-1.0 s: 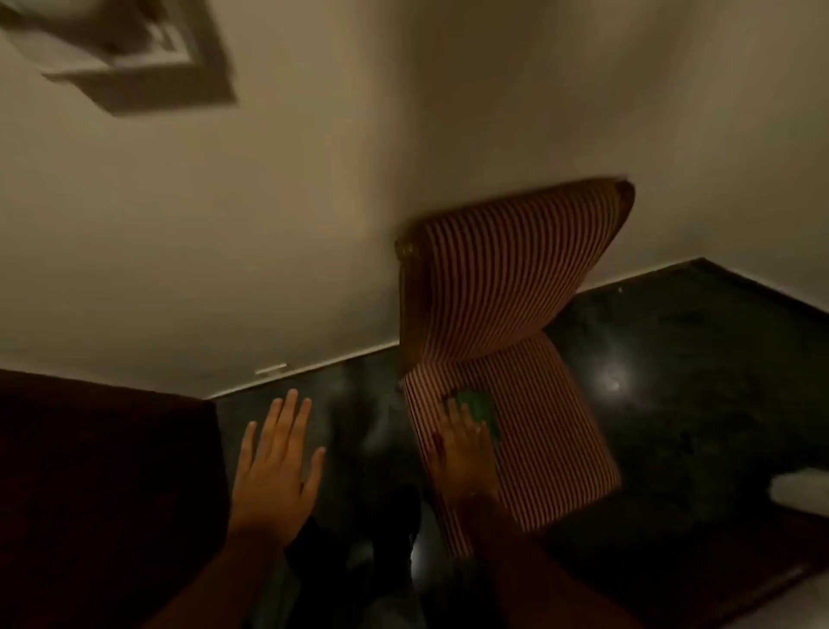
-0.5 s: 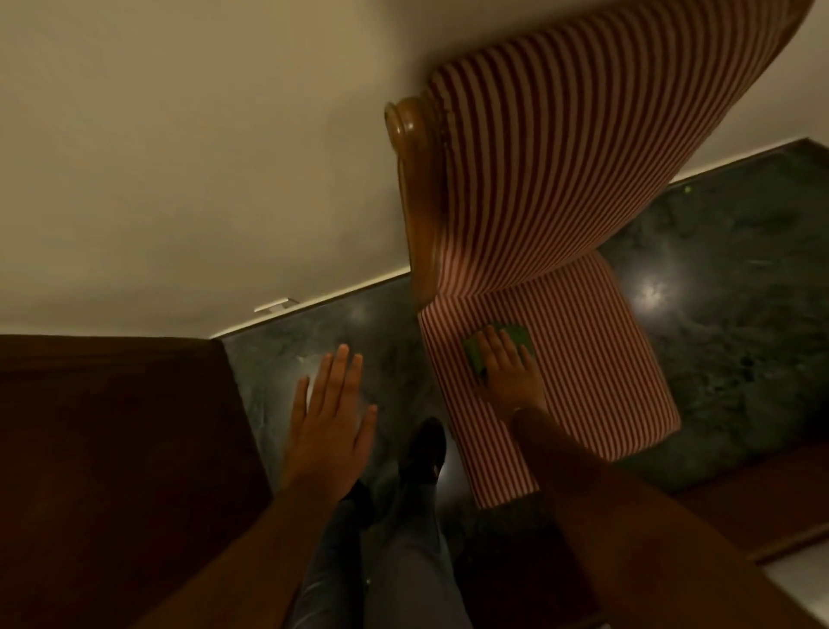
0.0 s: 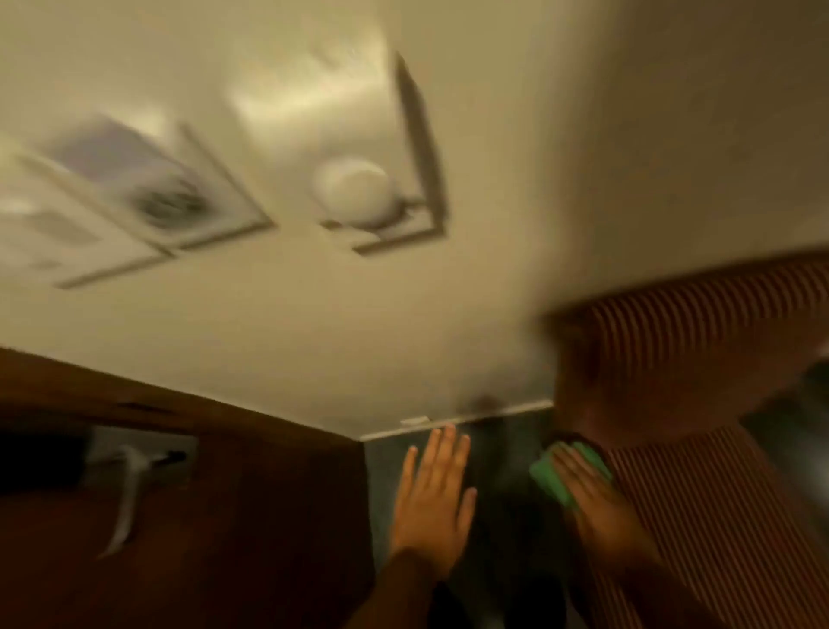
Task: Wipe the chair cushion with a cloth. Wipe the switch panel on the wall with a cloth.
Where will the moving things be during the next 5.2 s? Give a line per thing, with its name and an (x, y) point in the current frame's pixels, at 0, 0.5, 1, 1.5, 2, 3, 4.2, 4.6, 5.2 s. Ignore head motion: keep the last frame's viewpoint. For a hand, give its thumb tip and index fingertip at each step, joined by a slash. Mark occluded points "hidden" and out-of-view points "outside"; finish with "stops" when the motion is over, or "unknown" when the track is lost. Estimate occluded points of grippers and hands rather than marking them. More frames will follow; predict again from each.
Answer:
green cloth: (569, 472) (289, 349) (215, 258) (217, 259) (200, 274) (140, 270) (139, 250) (163, 237) (214, 229)
left hand: (466, 490)/(454, 437) outside unknown
right hand: (571, 502)/(552, 473) (331, 371)/(267, 291) (269, 306)/(204, 248) (253, 305)/(219, 242) (254, 313)/(202, 253) (208, 301)/(141, 248) (196, 281)/(142, 230) (224, 281)/(144, 219) (259, 269)/(192, 210)

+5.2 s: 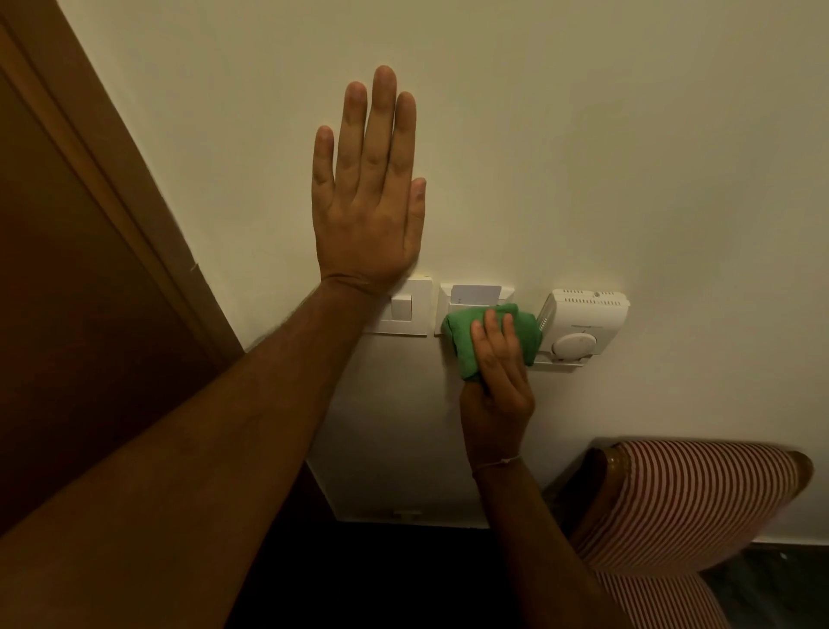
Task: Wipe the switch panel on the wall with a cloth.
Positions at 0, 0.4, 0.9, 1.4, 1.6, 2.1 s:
green cloth: (491, 337) (483, 332) (451, 331) (453, 343) (564, 226) (766, 403)
left hand: (406, 168)/(376, 94) (404, 169)/(374, 96) (411, 177)/(385, 106) (407, 173)/(379, 91) (405, 178)/(381, 87) (621, 428)/(598, 352)
right hand: (486, 361)/(483, 325) (482, 357)/(469, 319) (452, 343)/(432, 314) (455, 371)/(433, 325) (547, 286)/(543, 202) (743, 450)/(736, 376)

